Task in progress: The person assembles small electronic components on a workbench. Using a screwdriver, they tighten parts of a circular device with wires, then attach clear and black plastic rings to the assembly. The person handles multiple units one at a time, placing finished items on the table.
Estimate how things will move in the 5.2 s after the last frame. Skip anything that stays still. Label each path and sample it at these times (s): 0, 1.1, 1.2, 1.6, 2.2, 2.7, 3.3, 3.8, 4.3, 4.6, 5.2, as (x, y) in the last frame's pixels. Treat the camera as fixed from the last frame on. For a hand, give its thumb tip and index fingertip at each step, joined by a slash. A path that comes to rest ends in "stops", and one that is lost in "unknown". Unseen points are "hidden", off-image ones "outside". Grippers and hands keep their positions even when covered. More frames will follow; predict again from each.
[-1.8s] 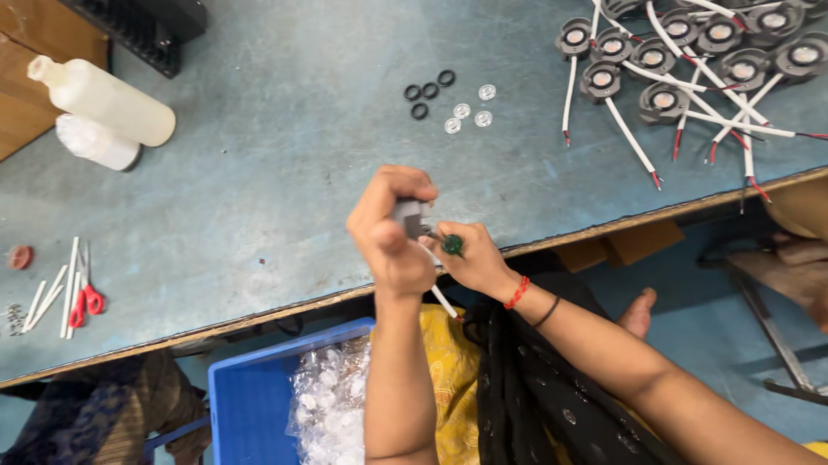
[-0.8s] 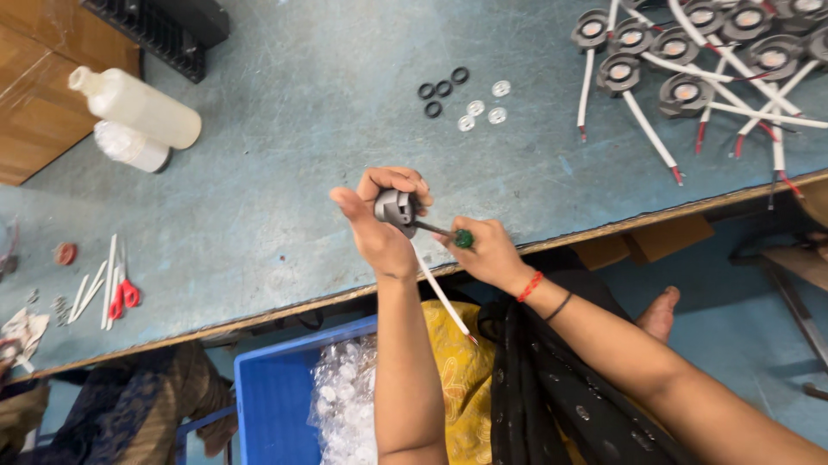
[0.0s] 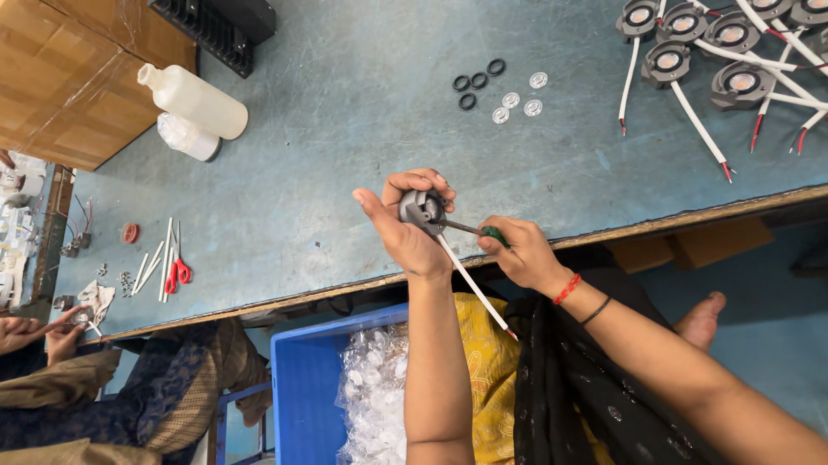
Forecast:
green-handled screwdriver: (477, 232) hidden hidden hidden (540, 189) (533, 189) stops
grey LED unit with black ring and white cable: (422, 211) (465, 144) (475, 145) (469, 154) (446, 176) (450, 198) stops
left hand: (354, 198)/(424, 193) (480, 110)/(496, 134) (487, 120)/(500, 136) (482, 130)/(498, 143) (401, 149)/(438, 156) (413, 171)/(440, 178) stops
right hand: (477, 240)/(481, 236) (512, 195)/(506, 202) (519, 203)/(509, 196) (507, 207)/(496, 186) (543, 195)/(522, 206) (537, 194)/(516, 205) (535, 196)/(514, 206) stops

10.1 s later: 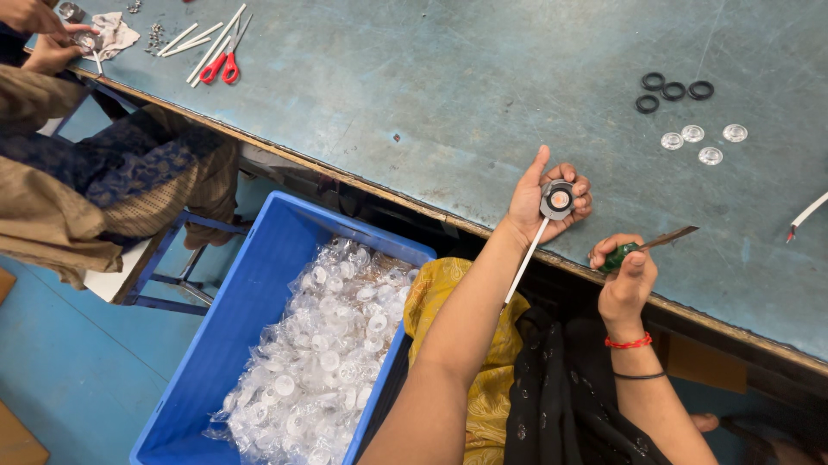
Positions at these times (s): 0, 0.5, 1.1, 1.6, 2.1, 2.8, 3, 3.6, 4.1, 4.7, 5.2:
green-handled screwdriver: (640, 247) (640, 246) (640, 248) (640, 248) (641, 247) (626, 255) (612, 263) (591, 275) (585, 272) (614, 267) (587, 265)
grey LED unit with black ring and white cable: (556, 199) (556, 199) (556, 200) (556, 200) (557, 201) (580, 190) (608, 185) outside outside outside outside
left hand: (542, 146)/(565, 180) (541, 145)/(565, 180) (541, 144)/(566, 179) (540, 145)/(564, 180) (542, 146)/(566, 180) (549, 155)/(559, 165) (585, 163)/(574, 146) (757, 168)/(743, 161) (809, 112)/(779, 99) outside outside
right hand: (643, 257)/(607, 249) (642, 258)/(606, 248) (643, 258)/(606, 249) (641, 258)/(604, 249) (643, 258)/(607, 249) (599, 248)/(593, 244) (591, 254)/(588, 251) (576, 267)/(584, 265) (576, 280)/(584, 263) (588, 262)/(605, 247) (575, 260)/(581, 257)

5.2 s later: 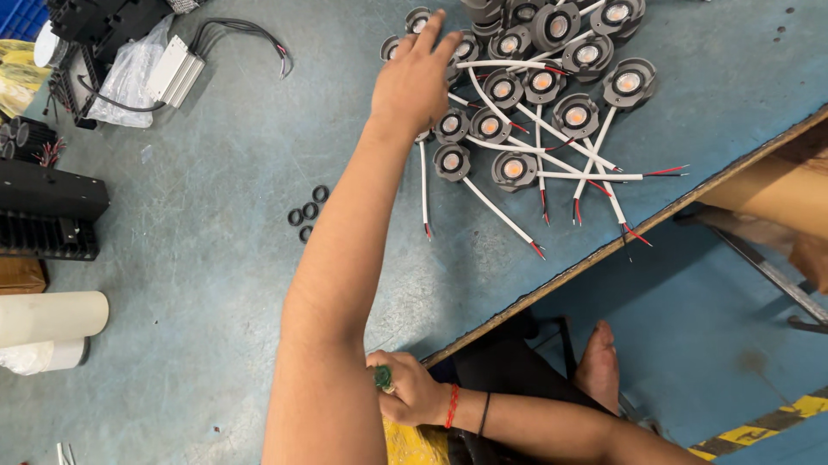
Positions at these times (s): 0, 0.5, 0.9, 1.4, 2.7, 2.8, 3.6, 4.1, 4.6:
green-handled screwdriver: (382, 377) (392, 379) (374, 401) (368, 417) (388, 408) (386, 415) outside outside outside
grey LED unit with black ring and white cable: (452, 72) (443, 83) (348, 111) (372, 123) (389, 95) stops
left hand: (435, 85)/(455, 32) (447, 95)/(449, 74) (350, 115)/(334, 110) (371, 126)/(345, 116) (539, 189)/(497, 112) (547, 173)/(501, 94) (499, 225)/(497, 189) (267, 301)/(265, 309) (262, 341)/(252, 341)
right hand: (369, 388)/(371, 379) (373, 390)/(364, 373) (363, 404)/(372, 394) (366, 412)/(368, 399) (355, 422)/(354, 380) (357, 420)/(354, 383) (362, 429)/(352, 406) outside outside

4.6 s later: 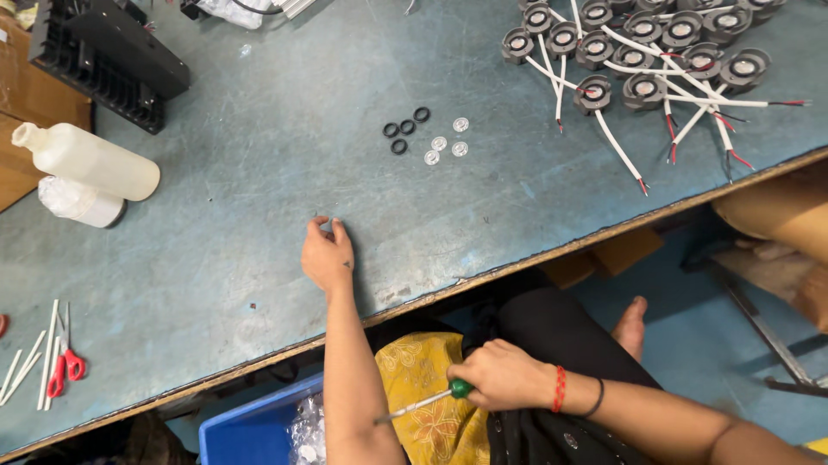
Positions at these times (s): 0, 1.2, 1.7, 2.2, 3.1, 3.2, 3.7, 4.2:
green-handled screwdriver: (433, 398) (549, 217) (507, 202) (520, 180) (533, 173) stops
open grey LED housing with white cable: hidden (242, 252) (242, 252) (242, 252) (364, 240) (397, 247) (382, 252) (389, 263)
left hand: (336, 222)/(325, 221) (392, 288)/(354, 272) (412, 261)/(374, 238) (299, 243)/(262, 226) (368, 254)/(331, 218) (395, 263)/(365, 223) (380, 270)/(351, 237) (392, 281)/(369, 249)
right hand: (466, 392)/(461, 383) (537, 245)/(540, 242) (521, 229)/(526, 206) (523, 189)/(526, 170) (431, 215)/(431, 204) (418, 210)/(417, 200) (404, 252)/(398, 240) (404, 264)/(400, 257)

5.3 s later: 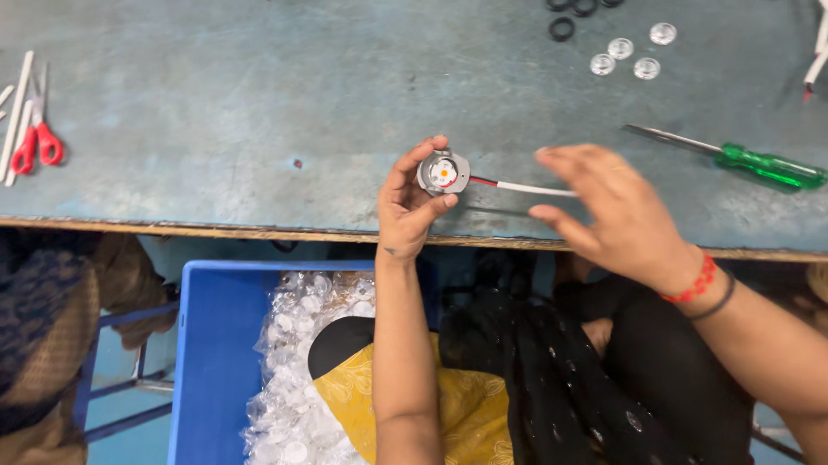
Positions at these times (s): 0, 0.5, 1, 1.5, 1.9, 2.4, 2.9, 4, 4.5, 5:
open grey LED housing with white cable: (442, 173) (412, 170) (485, 190) (491, 190) (479, 193) (483, 198) (479, 197) (486, 202) (493, 207) (500, 207)
left hand: (455, 202)/(431, 148) (427, 198)/(390, 151) (493, 221)/(473, 166) (501, 222)/(478, 166) (491, 223)/(467, 170) (492, 228)/(473, 175) (492, 227)/(469, 176) (495, 230)/(485, 177) (499, 235)/(500, 179) (504, 233)/(501, 174)
right hand: (537, 213)/(543, 161) (554, 213)/(564, 189) (558, 210)/(552, 198) (559, 211)/(554, 189) (554, 212)/(555, 200) (555, 217)/(549, 206) (555, 212)/(554, 205) (546, 217)/(540, 200) (537, 216)/(521, 226) (535, 223)/(544, 206)

